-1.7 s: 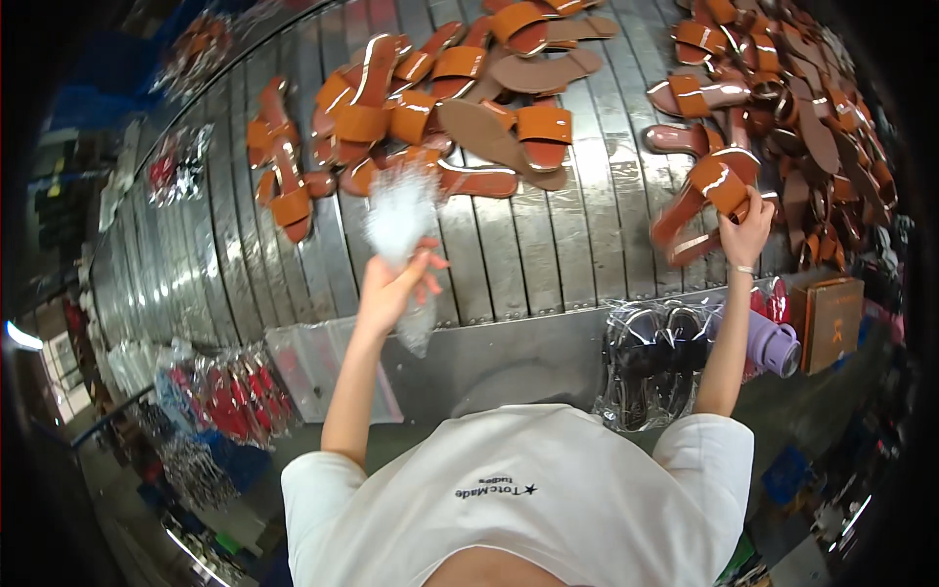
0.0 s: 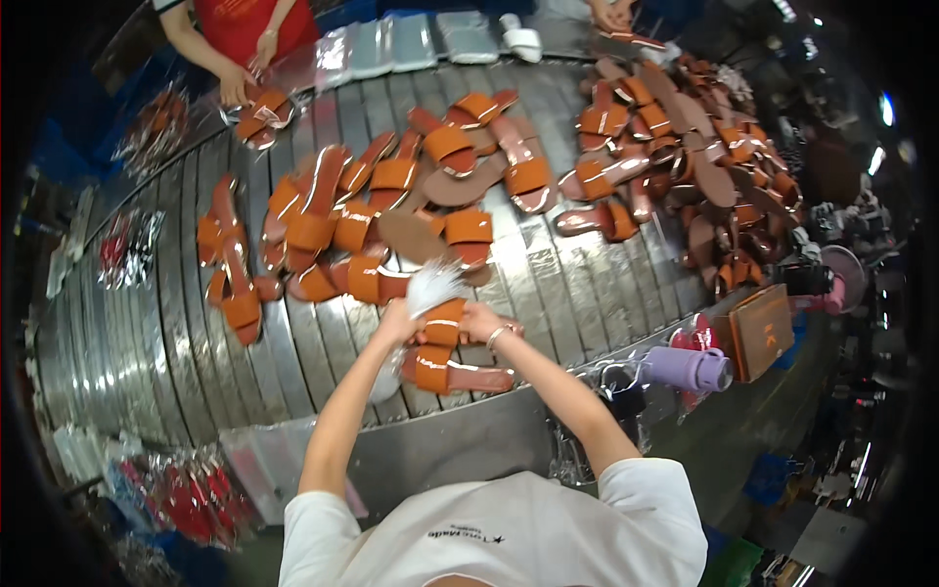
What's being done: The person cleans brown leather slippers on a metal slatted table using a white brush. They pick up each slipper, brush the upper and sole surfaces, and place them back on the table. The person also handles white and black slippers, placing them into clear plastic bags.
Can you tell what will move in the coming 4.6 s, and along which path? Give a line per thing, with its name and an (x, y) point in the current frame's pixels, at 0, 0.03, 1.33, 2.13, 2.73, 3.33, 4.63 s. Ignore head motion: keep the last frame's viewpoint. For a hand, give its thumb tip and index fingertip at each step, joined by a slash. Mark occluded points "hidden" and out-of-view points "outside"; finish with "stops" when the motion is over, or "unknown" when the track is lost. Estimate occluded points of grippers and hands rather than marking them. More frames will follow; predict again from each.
white brush-like bundle of plastic strands: (423, 301) (416, 300) (408, 340) (349, 312) (440, 343) (450, 336) (419, 334)
brown leather slipper: (458, 324) (453, 324) (317, 206) stops
brown leather slipper: (452, 376) (452, 376) (449, 372) (327, 296) stops
brown leather slipper: (603, 176) (603, 176) (603, 176) (575, 251) (492, 350) (483, 360) (483, 360)
brown leather slipper: hidden hidden hidden (662, 151) (662, 151) (668, 153) (476, 318)
left hand: (419, 322)/(421, 324) (416, 322)/(418, 322) (409, 362)/(413, 355) (377, 322)/(377, 314) (442, 355)/(439, 340) (455, 349)/(450, 335) (437, 348)/(440, 344)
right hand: (458, 328)/(454, 327) (463, 326)/(461, 326) (442, 365)/(439, 367) (553, 249)/(571, 247) (608, 191)/(615, 175) (659, 162)/(667, 147) (458, 263)/(450, 257)

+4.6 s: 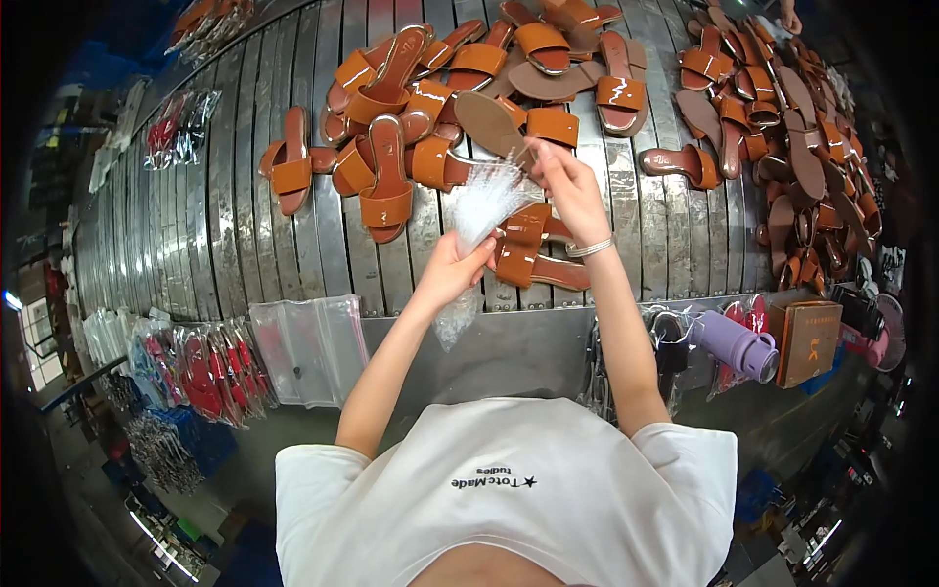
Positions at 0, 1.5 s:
white brush-like bundle of plastic strands: (478, 223) (504, 244)
left hand: (495, 243)/(498, 239) (488, 262)/(490, 253)
right hand: (536, 155)/(527, 148) (557, 283)/(558, 286)

